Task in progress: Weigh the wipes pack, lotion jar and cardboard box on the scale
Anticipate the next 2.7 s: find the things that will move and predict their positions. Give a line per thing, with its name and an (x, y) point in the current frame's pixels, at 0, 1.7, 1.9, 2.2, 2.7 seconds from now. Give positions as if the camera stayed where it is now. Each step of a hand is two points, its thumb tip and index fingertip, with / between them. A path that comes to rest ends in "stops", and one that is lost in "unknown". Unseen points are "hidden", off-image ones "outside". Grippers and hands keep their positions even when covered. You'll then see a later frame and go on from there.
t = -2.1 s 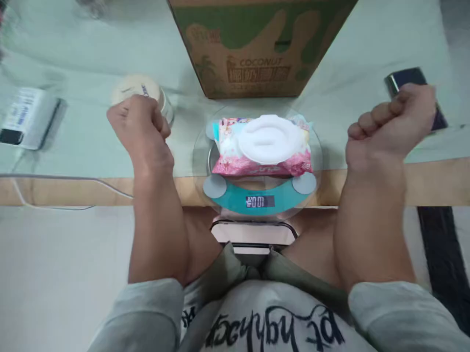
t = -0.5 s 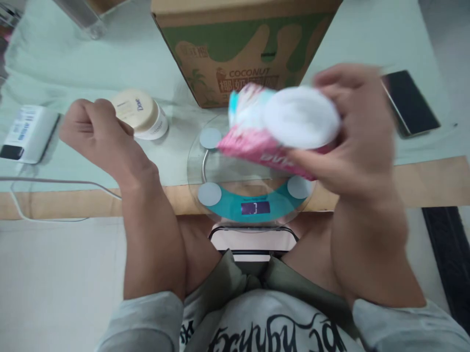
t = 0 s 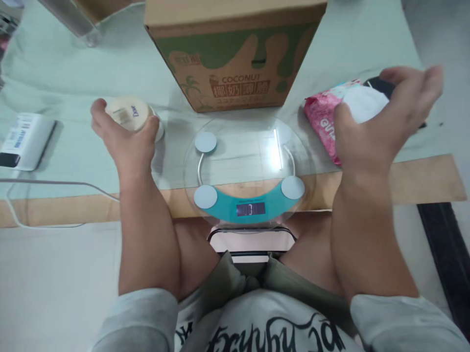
cream Dove lotion jar: (134, 118) (259, 148) stops
left hand: (153, 140)/(106, 105) (159, 124)/(154, 107) (154, 111)/(148, 99) (171, 121)/(159, 131) (269, 193)/(271, 120)

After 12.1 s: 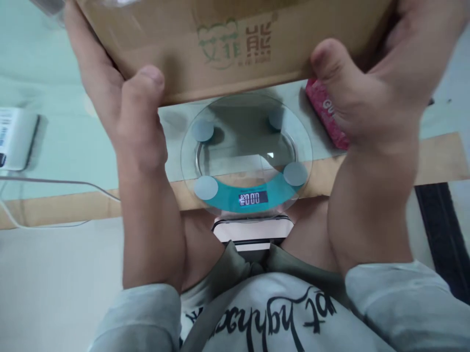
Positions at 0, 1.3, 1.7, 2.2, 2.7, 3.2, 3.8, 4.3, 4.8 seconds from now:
pink wet wipes pack: (334, 110) (334, 110) (290, 78) (252, 141) (254, 137) (254, 137) (248, 139) (289, 121) (356, 90)
coconut-print cardboard box: (239, 34) (223, 49) stops
right hand: (320, 23)/outside (343, 97)/(372, 46) (306, 98)/outside (268, 151)/(227, 109) (386, 43)/(369, 65) (380, 53)/(361, 71) (262, 151)/(226, 115) unknown

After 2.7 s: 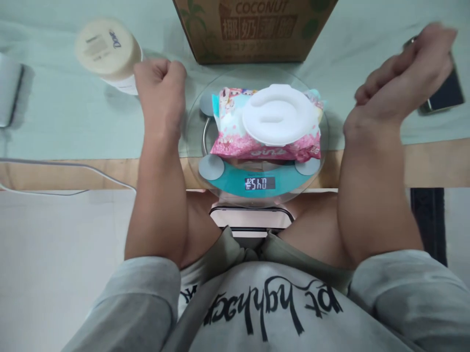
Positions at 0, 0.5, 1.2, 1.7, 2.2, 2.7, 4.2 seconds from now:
pink wet wipes pack: (267, 123) (267, 123) (261, 125) (321, 107) (390, 87) stops
cream Dove lotion jar: (112, 55) (112, 55) (112, 55) (112, 55) (112, 55) (283, 93) (272, 128)
left hand: (174, 72)/(161, 82) (185, 70)/(160, 83) (155, 39)/(114, 75) (94, 46)/(44, 30) (130, 63)/(49, 24) (285, 138)/(275, 74) (196, 56)/(185, 96)
right hand: (438, 33)/(413, 57) (426, 45)/(400, 63) (277, 139)/(245, 92) unknown

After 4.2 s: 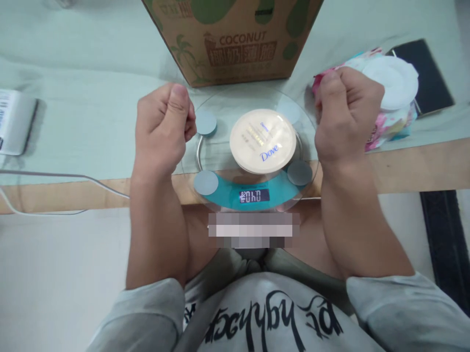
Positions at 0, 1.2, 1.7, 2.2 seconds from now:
cream Dove lotion jar: (262, 143) (151, 82) (120, 94) (120, 94)
coconut-print cardboard box: (235, 33) (235, 33) (235, 33) (235, 14)
left hand: (182, 92)/(179, 120) (187, 111)/(106, 54) (142, 91)/(78, 75) (141, 1)/outside
right hand: (332, 64)/(319, 109) (322, 66)/(324, 102) (307, 83)/(326, 44) (292, 60)/outside

